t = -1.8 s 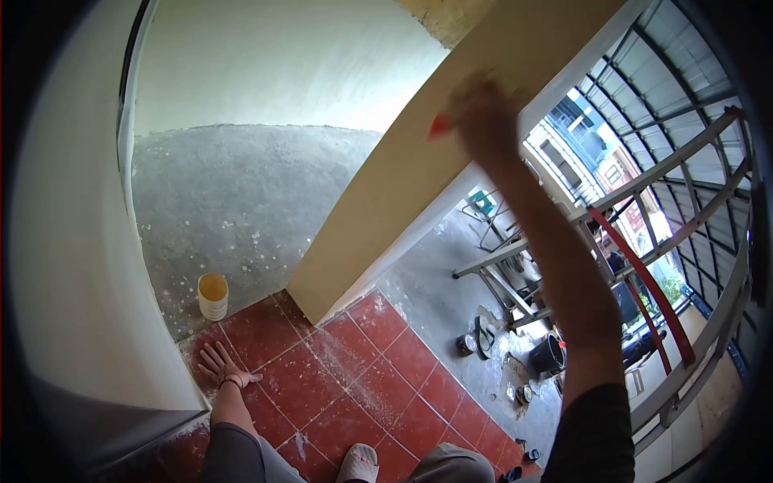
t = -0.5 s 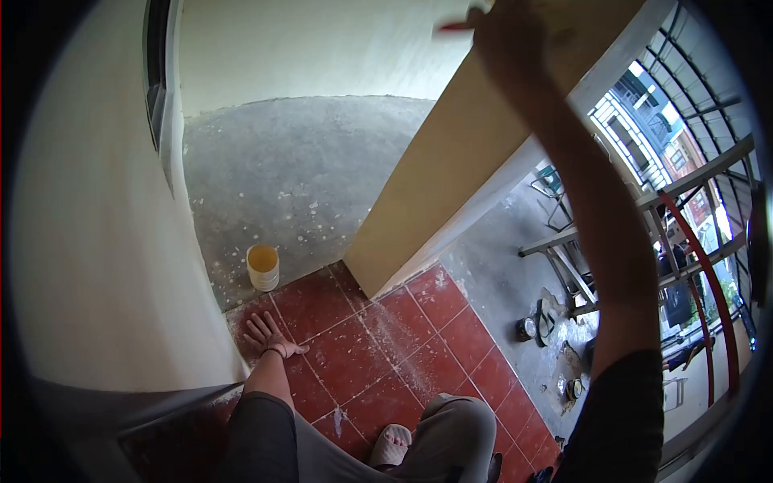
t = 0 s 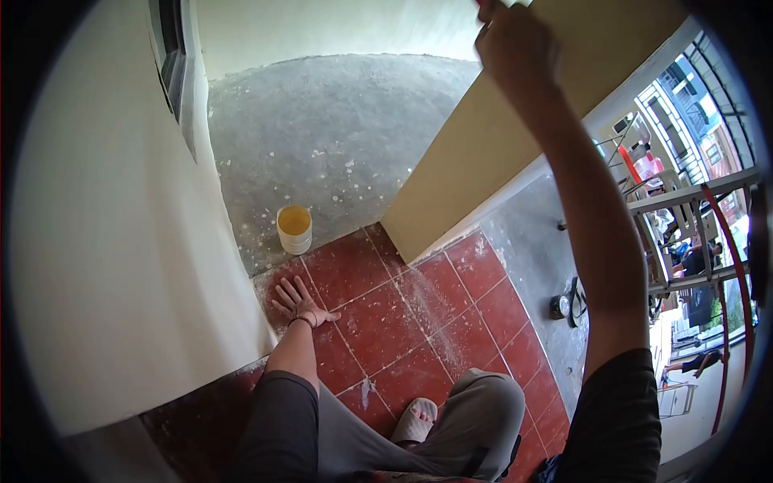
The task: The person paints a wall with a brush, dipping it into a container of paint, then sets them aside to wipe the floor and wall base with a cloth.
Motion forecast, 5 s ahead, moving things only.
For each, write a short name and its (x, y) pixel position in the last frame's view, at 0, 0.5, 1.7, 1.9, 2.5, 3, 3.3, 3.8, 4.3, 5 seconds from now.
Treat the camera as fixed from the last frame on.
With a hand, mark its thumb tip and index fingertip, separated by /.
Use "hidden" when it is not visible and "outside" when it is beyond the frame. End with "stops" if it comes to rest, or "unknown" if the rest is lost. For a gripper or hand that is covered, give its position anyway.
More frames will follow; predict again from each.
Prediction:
paintbrush with red-tipped wooden handle: (493, 12) (417, 128) (472, 357) (475, 369) (473, 346) (382, 300) (362, 299) (352, 290) stops
white plastic paint container: (295, 229) (295, 229) (292, 229) (292, 227) (336, 253) (327, 297) (315, 296) (336, 282) (339, 286) hidden
right hand: (477, 35)/(476, 38) (411, 127)/(408, 115) (472, 352)/(473, 349) (475, 362)/(475, 361) (483, 338)/(481, 336) (413, 299)/(404, 305) (390, 296)/(384, 307) (379, 298)/(374, 297) (430, 327)/(426, 328) (508, 394)/(522, 397)

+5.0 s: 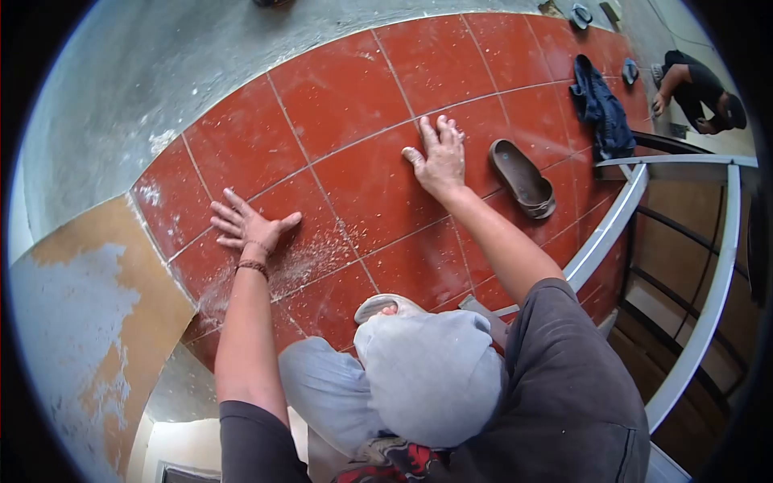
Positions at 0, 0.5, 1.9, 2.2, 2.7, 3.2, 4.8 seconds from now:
dark blue cloth: (601, 111) (601, 111) (251, 130) (234, 117) (265, 117) (129, 343) (178, 321)
left hand: (297, 214)/(227, 187) (297, 219)/(224, 193) (277, 211)/(219, 192) (289, 229)/(220, 198) (252, 261)/(193, 277) (245, 272)/(193, 291) unknown
right hand: (406, 149)/(427, 116) (549, 107)/(574, 116) (344, 84)/(359, 77) (307, 76)/(310, 60) (372, 52)/(380, 46) (108, 283)/(105, 254) (211, 333)/(203, 330)

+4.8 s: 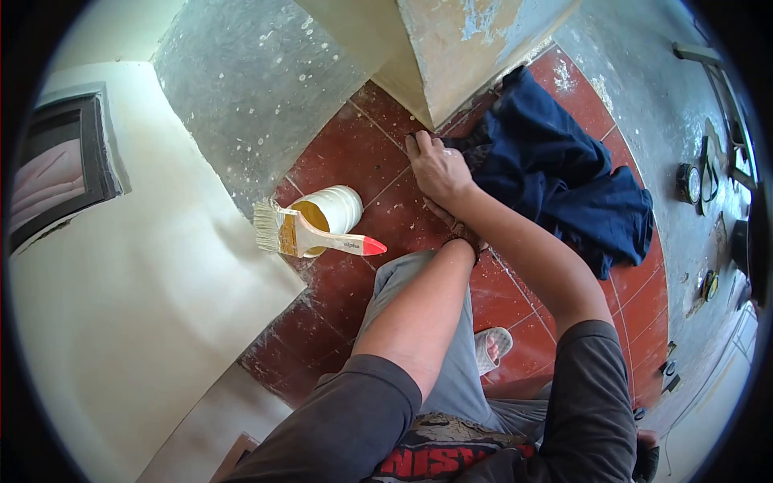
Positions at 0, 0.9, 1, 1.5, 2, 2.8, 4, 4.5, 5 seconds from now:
dark blue cloth: (550, 175) (539, 168) (541, 167) (544, 169) (546, 171) (549, 172) (573, 281) (537, 223) (505, 193)
right hand: (420, 161)/(417, 146) (401, 141)/(403, 111) (401, 141)/(405, 114) (406, 146)/(413, 134) (411, 152)/(416, 142) (426, 157)/(431, 138) (459, 219)/(464, 203) (415, 165)/(419, 168) (363, 133)/(359, 113)

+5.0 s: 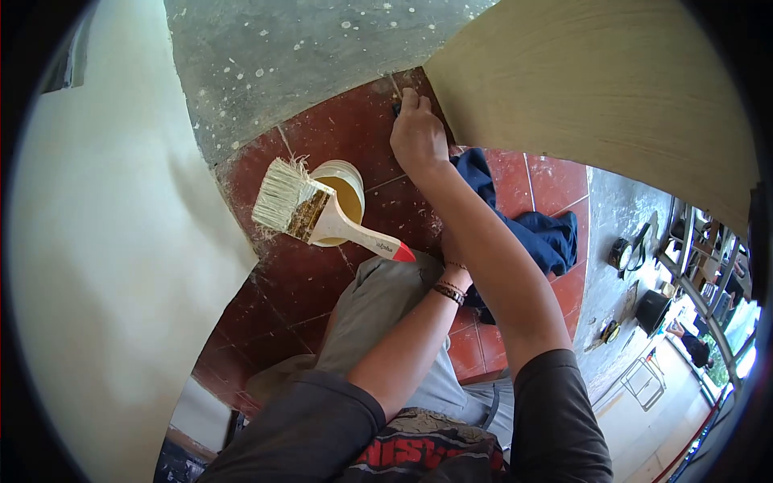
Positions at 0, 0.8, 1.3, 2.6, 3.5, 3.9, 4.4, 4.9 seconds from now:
dark blue cloth: (517, 233) (518, 207) (520, 215) (525, 228) (535, 287) (535, 268) (540, 265) (552, 258)
left hand: (489, 230)/(486, 224) (491, 240)/(494, 238) (495, 259)/(496, 254) (493, 286)/(490, 277) (480, 240)/(473, 228) (474, 221)/(443, 170) (460, 233)/(445, 173) (467, 230)/(445, 171)
right hand: (398, 118)/(405, 97) (405, 86)/(419, 69) (413, 111)/(435, 82) (425, 139)/(447, 106) (495, 196)/(501, 185) (471, 157)/(481, 149) (481, 158)/(492, 145) (514, 166)/(516, 155)

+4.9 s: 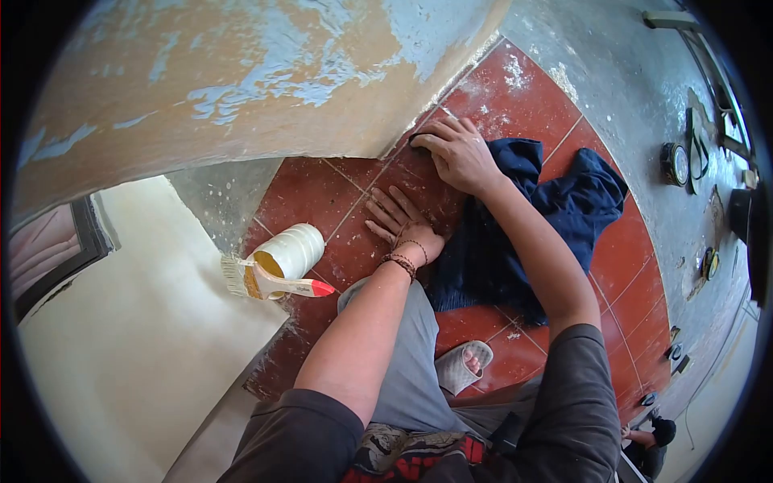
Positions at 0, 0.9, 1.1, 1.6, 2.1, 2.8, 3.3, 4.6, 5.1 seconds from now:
dark blue cloth: (537, 223) (533, 207) (537, 210) (532, 213) (531, 219) (528, 220) (527, 221) (527, 228) (530, 229)
right hand: (428, 147)/(420, 136) (412, 141)/(414, 128) (440, 108)/(448, 101) (418, 123)/(432, 120) (424, 122)/(431, 116) (418, 152)/(425, 142) (413, 133)/(419, 122) (418, 121)/(426, 116) (415, 123)/(425, 119)

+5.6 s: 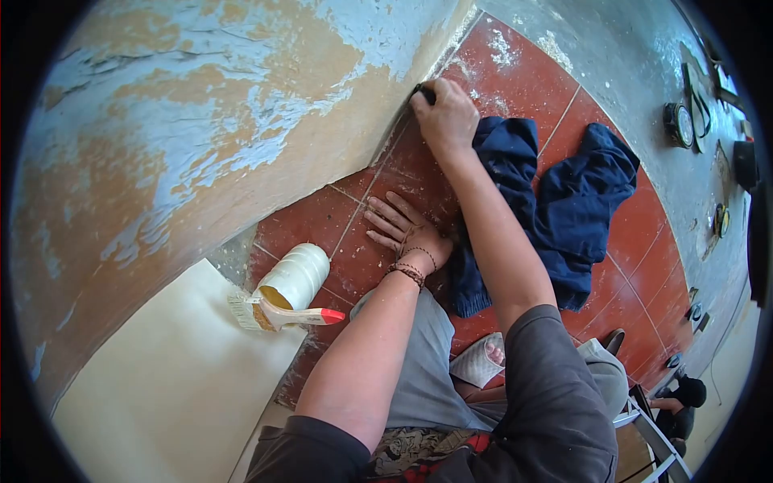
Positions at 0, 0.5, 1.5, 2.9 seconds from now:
dark blue cloth: (543, 215) (546, 212) (551, 194) (554, 180)
right hand: (418, 93)/(428, 89) (418, 92)/(430, 88) (448, 51)/(454, 46) (444, 83)/(445, 58)

